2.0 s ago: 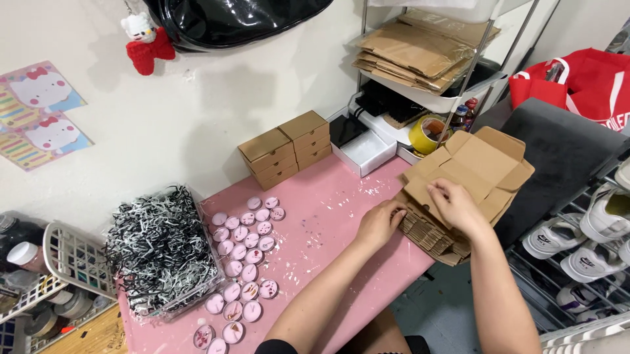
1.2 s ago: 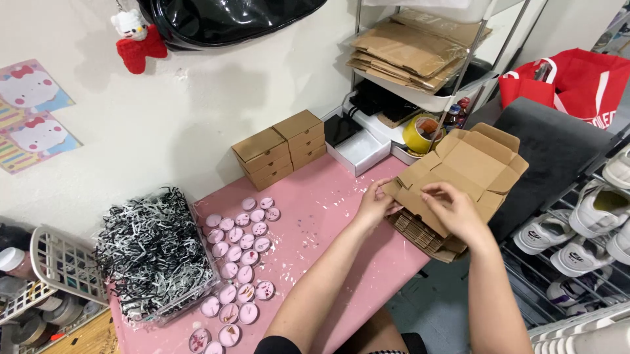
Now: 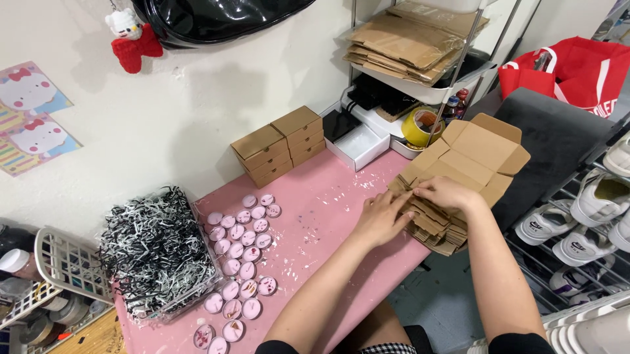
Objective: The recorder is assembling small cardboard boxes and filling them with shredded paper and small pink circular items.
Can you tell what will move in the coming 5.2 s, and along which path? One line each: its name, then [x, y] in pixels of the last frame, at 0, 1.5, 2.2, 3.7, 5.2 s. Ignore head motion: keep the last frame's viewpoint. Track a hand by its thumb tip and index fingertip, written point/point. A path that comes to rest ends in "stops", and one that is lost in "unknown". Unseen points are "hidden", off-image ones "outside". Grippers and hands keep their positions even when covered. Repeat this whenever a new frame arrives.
brown cardboard mailer box: [463, 169] [296, 202] [303, 209] [304, 212] [303, 218]
left hand: [412, 216]/[407, 196] [289, 225]/[254, 190] [277, 224]/[269, 197] [287, 232]/[281, 218] [257, 238]/[255, 227]
right hand: [415, 194]/[414, 192] [306, 257]/[295, 247] [327, 209]/[329, 193] [315, 229]/[313, 215] [316, 221]/[314, 202]

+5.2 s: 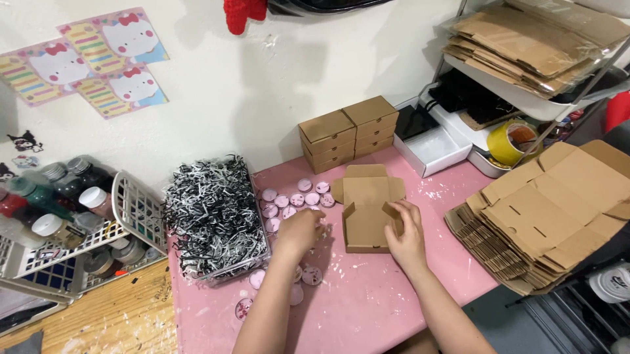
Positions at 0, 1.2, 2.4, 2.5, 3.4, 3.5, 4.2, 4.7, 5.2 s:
clump of black and white shredded paper: hidden [227, 228] [232, 221] [238, 222] [243, 209] [244, 216] [252, 197] [368, 188] [371, 216]
left hand: [322, 227]/[322, 215] [231, 251]/[228, 216] [238, 240]/[233, 203] [237, 234]/[235, 228] [233, 204]/[220, 181] [202, 192]/[205, 178] [242, 223]/[225, 188] [224, 232]/[217, 220] [370, 239]/[362, 207]
right hand: [389, 225]/[392, 204] [235, 229]/[231, 222] [242, 224]/[238, 216] [245, 217]/[242, 213] [262, 206]/[257, 200] [259, 219]/[253, 213] [276, 185]/[271, 176] [398, 178]/[393, 164] [377, 214]/[369, 203]

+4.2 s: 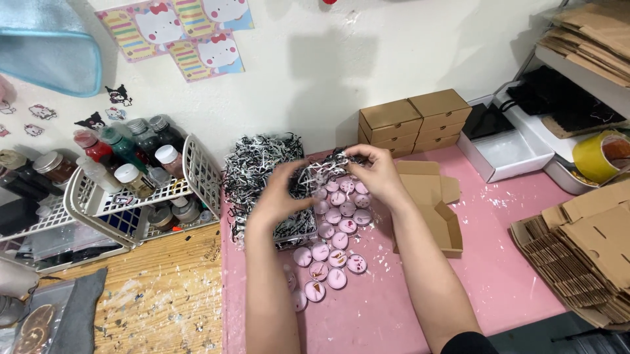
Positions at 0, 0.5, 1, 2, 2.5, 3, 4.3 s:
clump of black and white shredded paper: [323, 171] [453, 180] [444, 212] [436, 222] [430, 232] [420, 229] [421, 227]
left hand: [308, 195]/[298, 159] [284, 202]/[279, 191] [439, 234]/[436, 200] [402, 220]/[404, 193] [409, 208]/[414, 201] [398, 229]/[393, 222] [381, 221]/[383, 221]
right hand: [348, 164]/[344, 154] [490, 174]/[487, 159] [450, 210]/[444, 198] [459, 205]/[466, 196] [452, 213]/[452, 206] [429, 231]/[435, 212] [437, 231]/[443, 226]

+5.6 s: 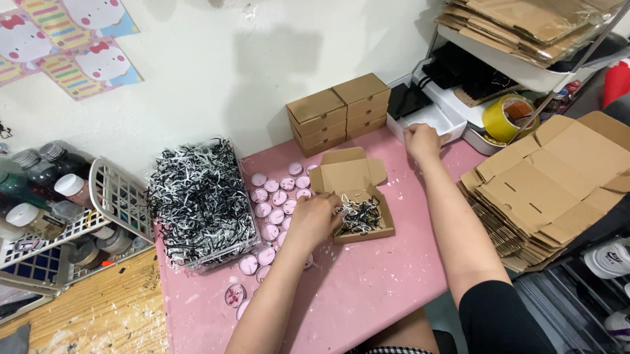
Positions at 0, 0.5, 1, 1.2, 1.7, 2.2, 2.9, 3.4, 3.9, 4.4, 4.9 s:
brown cardboard mailer box: [356, 201] [333, 208] stops
small clear plastic bag: hidden [342, 174] [341, 176] [341, 186] [345, 256] [337, 260] [338, 251] [276, 223] [278, 228] [298, 230] [300, 219]
round pink tealight candle: hidden hidden [306, 212] [306, 212] [306, 212] [306, 212] [306, 212] [306, 212] [304, 211] [295, 198] [305, 226]
left hand: [341, 217]/[337, 206] [339, 207]/[336, 186] [321, 190]/[322, 189] [321, 193]/[318, 197] [332, 233]/[321, 236] [325, 234]/[329, 218] [323, 211]/[325, 214] [273, 202]/[263, 204] [274, 213]/[265, 208] [296, 225]/[289, 220] [295, 208]/[292, 201]
right hand: [405, 130]/[404, 133] [367, 168]/[370, 163] [369, 171]/[370, 172] [370, 177]/[362, 169] [342, 233]/[330, 216] [338, 229]/[337, 225] [339, 224]/[344, 222] [327, 215]/[321, 204] [300, 223]/[314, 202] [305, 207]/[291, 185] [319, 212]/[309, 185]

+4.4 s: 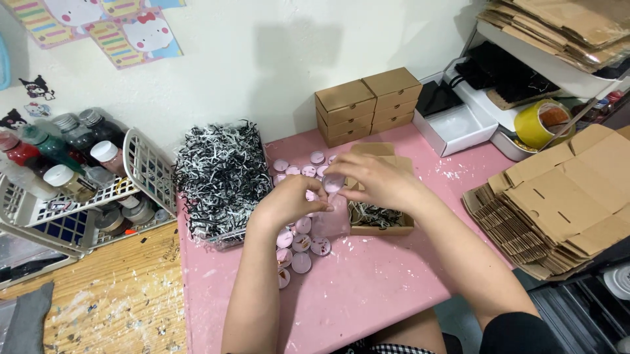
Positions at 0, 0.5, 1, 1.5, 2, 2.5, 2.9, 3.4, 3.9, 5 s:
brown cardboard mailer box: [379, 202] [379, 202] [379, 202] [379, 202] [391, 196] [399, 190] [412, 172] [412, 174] [408, 173] [396, 182]
clump of black and white shredded paper: [376, 215] [376, 215] [376, 215] [376, 215] [376, 215] [376, 215] [405, 188] [408, 188] [397, 179] [385, 183]
small clear plastic bag: [331, 215] [335, 204] [374, 176] [379, 201] [377, 210] [388, 205] [396, 194] [396, 194] [389, 186] [379, 188]
round pink tealight candle: [333, 183] [338, 212] [391, 181] [395, 201] [389, 212] [400, 206] [410, 194] [409, 194] [402, 187] [391, 189]
left hand: [329, 210]/[323, 204] [331, 193]/[329, 186] [351, 180]/[340, 157] [350, 200]/[349, 199] [361, 243]/[349, 186] [380, 230]/[357, 181] [393, 219]/[366, 170] [394, 216]/[365, 171] [385, 204]/[355, 170] [375, 203]/[350, 183]
right hand: [341, 193]/[330, 171] [353, 200]/[345, 173] [403, 177]/[402, 169] [403, 198]/[403, 177] [394, 209]/[398, 191] [416, 183]/[413, 183] [437, 171]/[421, 170] [430, 169]/[416, 169] [424, 171]/[420, 165] [392, 197]/[405, 173]

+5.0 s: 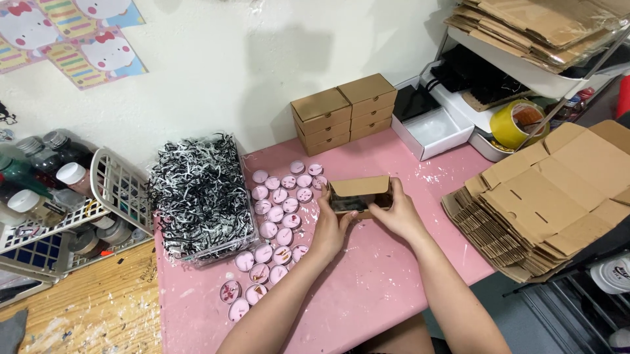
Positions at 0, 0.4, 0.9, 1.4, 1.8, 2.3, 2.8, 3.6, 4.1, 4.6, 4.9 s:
brown cardboard mailer box: [360, 196] [359, 193] [358, 197] [357, 198] [354, 192] [354, 188] [372, 183] [376, 141] [387, 142] stops
flat brown cardboard box blank: [551, 188] [551, 188] [551, 188] [551, 188] [551, 188] [551, 188] [551, 188] [551, 188] [576, 191] [572, 189] [570, 188]
left hand: [355, 212]/[329, 193] [356, 211]/[327, 193] [350, 219]/[328, 182] [348, 207]/[334, 186] [338, 198]/[331, 183] [342, 202]/[325, 182] [359, 224]/[344, 192] [362, 224]/[362, 209] [480, 223]/[489, 203] [478, 233]/[488, 211] [481, 235]/[490, 206]
right hand: [372, 204]/[383, 180] [382, 185]/[386, 176] [366, 201]/[374, 184] [362, 206]/[371, 187] [368, 196]/[368, 181] [371, 195]/[383, 174] [363, 200]/[377, 187] [365, 152]/[380, 137] [491, 192]/[492, 178] [500, 221]/[503, 211] [504, 217]/[503, 208]

